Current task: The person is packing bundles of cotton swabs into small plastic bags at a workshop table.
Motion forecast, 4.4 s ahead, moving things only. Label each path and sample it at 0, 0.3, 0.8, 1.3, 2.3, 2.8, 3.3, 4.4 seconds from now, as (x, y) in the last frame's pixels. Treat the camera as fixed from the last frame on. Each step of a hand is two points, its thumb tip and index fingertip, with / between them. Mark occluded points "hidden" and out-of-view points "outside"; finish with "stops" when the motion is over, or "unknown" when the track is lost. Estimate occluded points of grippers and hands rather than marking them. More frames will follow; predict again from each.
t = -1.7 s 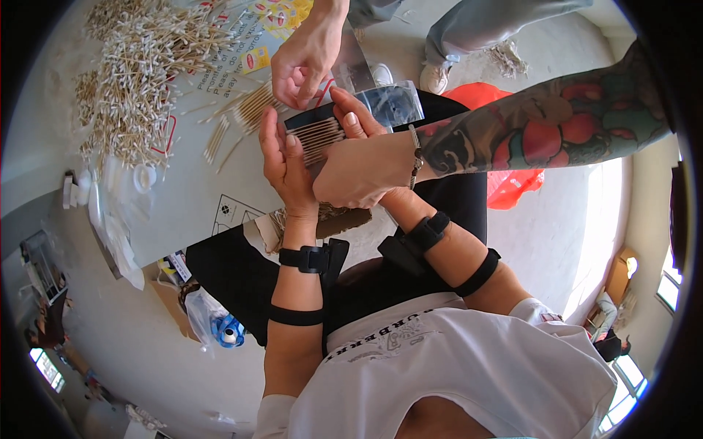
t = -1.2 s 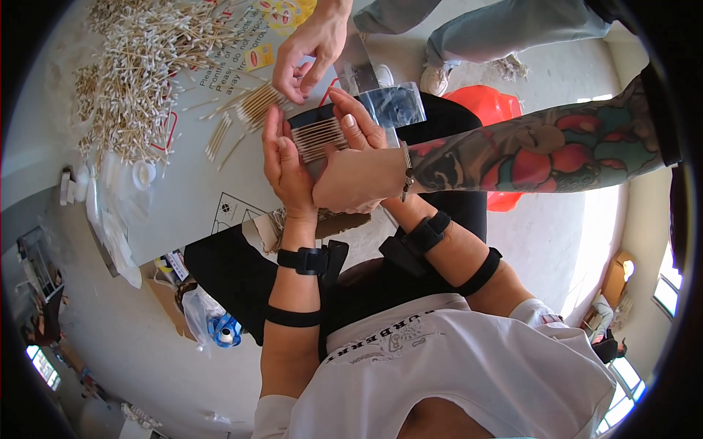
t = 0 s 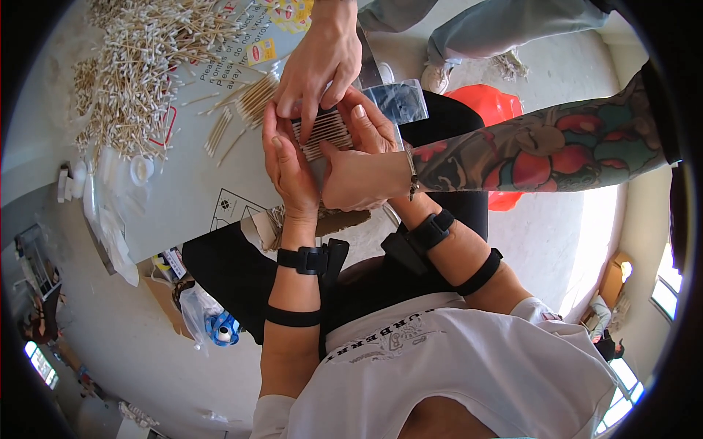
right hand: (357, 104)/(337, 86) (356, 105)/(337, 87) (350, 104)/(336, 86) (359, 108)/(342, 96) (368, 95)/(350, 91) (357, 104)/(349, 84) (341, 127)/(341, 95) (348, 142)/(335, 111)

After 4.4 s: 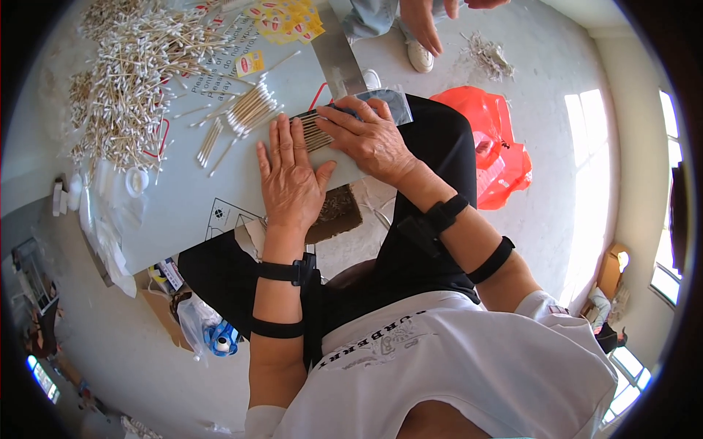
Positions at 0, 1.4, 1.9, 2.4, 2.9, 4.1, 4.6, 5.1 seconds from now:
bundle of cotton swabs: (313, 131) hidden (332, 124) (339, 119) (337, 123) (336, 122) (337, 121) hidden
small clear plastic bag: (387, 106) (371, 100) (367, 111) (389, 101) hidden hidden (362, 107) hidden
right hand: (336, 150)/(322, 120) (363, 119)/(375, 120) (360, 133)/(351, 101) (354, 140)/(355, 114) (361, 144)/(365, 141) (379, 155)/(371, 135) (365, 118)/(364, 108) (365, 129)/(347, 104)

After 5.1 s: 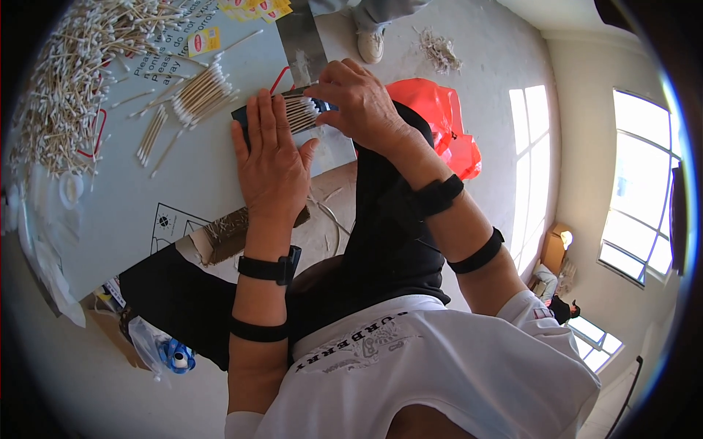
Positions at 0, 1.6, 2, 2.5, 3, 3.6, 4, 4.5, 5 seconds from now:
bundle of cotton swabs: hidden (296, 113) (300, 110) (316, 101) (310, 102) (304, 104) (300, 105) hidden hidden
right hand: (323, 119)/(307, 92) (335, 70)/(315, 81) (304, 78)/(295, 92) (331, 104)/(325, 113) (339, 130)/(345, 137) (333, 129)/(340, 135) (333, 129)/(339, 136) (336, 135)/(342, 142) (327, 142)/(338, 146)

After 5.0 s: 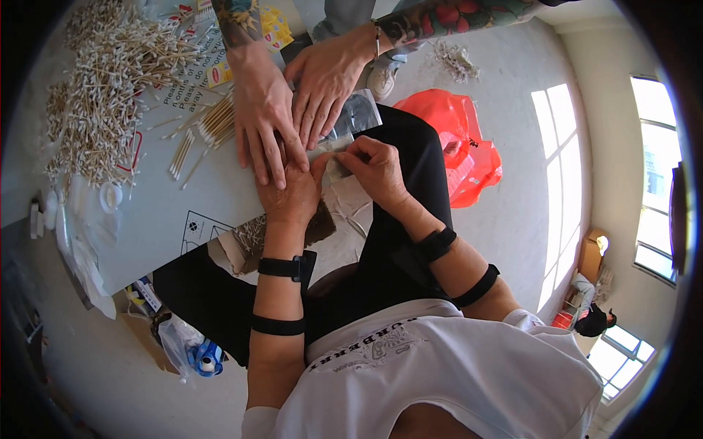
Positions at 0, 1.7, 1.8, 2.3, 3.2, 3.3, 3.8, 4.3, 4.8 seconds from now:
right hand: (340, 155)/(351, 158) (337, 175)/(346, 172) (337, 175)/(346, 172) (337, 176)/(345, 172) (331, 169)/(340, 165) (330, 167)/(338, 161) (330, 176)/(340, 170) (321, 156)/(319, 144) (295, 129)/(291, 114)

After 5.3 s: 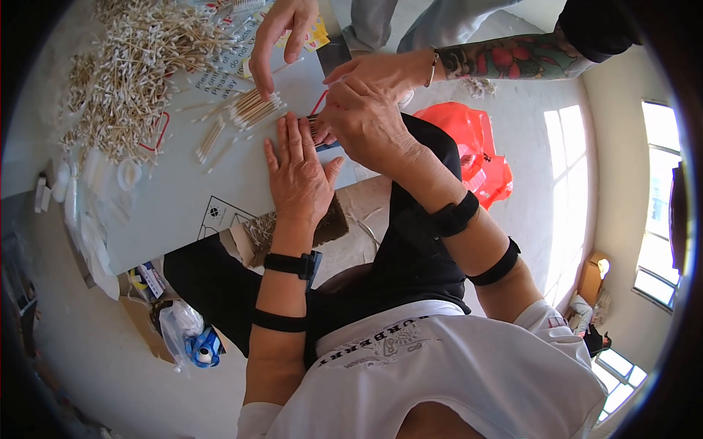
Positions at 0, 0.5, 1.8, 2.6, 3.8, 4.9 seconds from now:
right hand: (335, 132)/(329, 122) (323, 139)/(321, 127) (333, 112)/(331, 108) (334, 125)/(334, 123) (319, 141)/(309, 117) (347, 129)/(350, 124)

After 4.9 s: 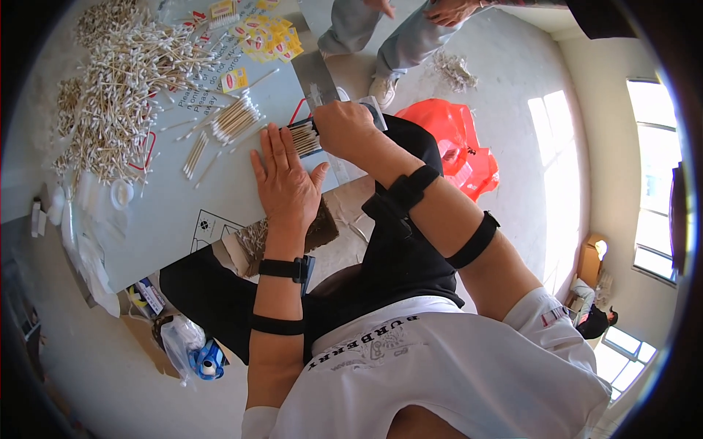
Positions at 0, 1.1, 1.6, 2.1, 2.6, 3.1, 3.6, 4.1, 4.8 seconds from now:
bundle of cotton swabs: (303, 138) (339, 126) (332, 131) stops
small clear plastic bag: (366, 114) (361, 121) (348, 126) (337, 130) (337, 129) (339, 128) stops
left hand: (323, 162)/(282, 128) (356, 149)/(320, 114) (352, 154)/(319, 116) (330, 157)/(290, 125) (336, 158)/(295, 126) unknown
right hand: (327, 135)/(330, 130) (375, 101)/(383, 99) (346, 120)/(346, 126) (348, 121)/(346, 128) (348, 120)/(346, 129) (348, 118)/(346, 127) (342, 124)/(343, 127) (343, 129)/(348, 132) (344, 131)/(352, 131)

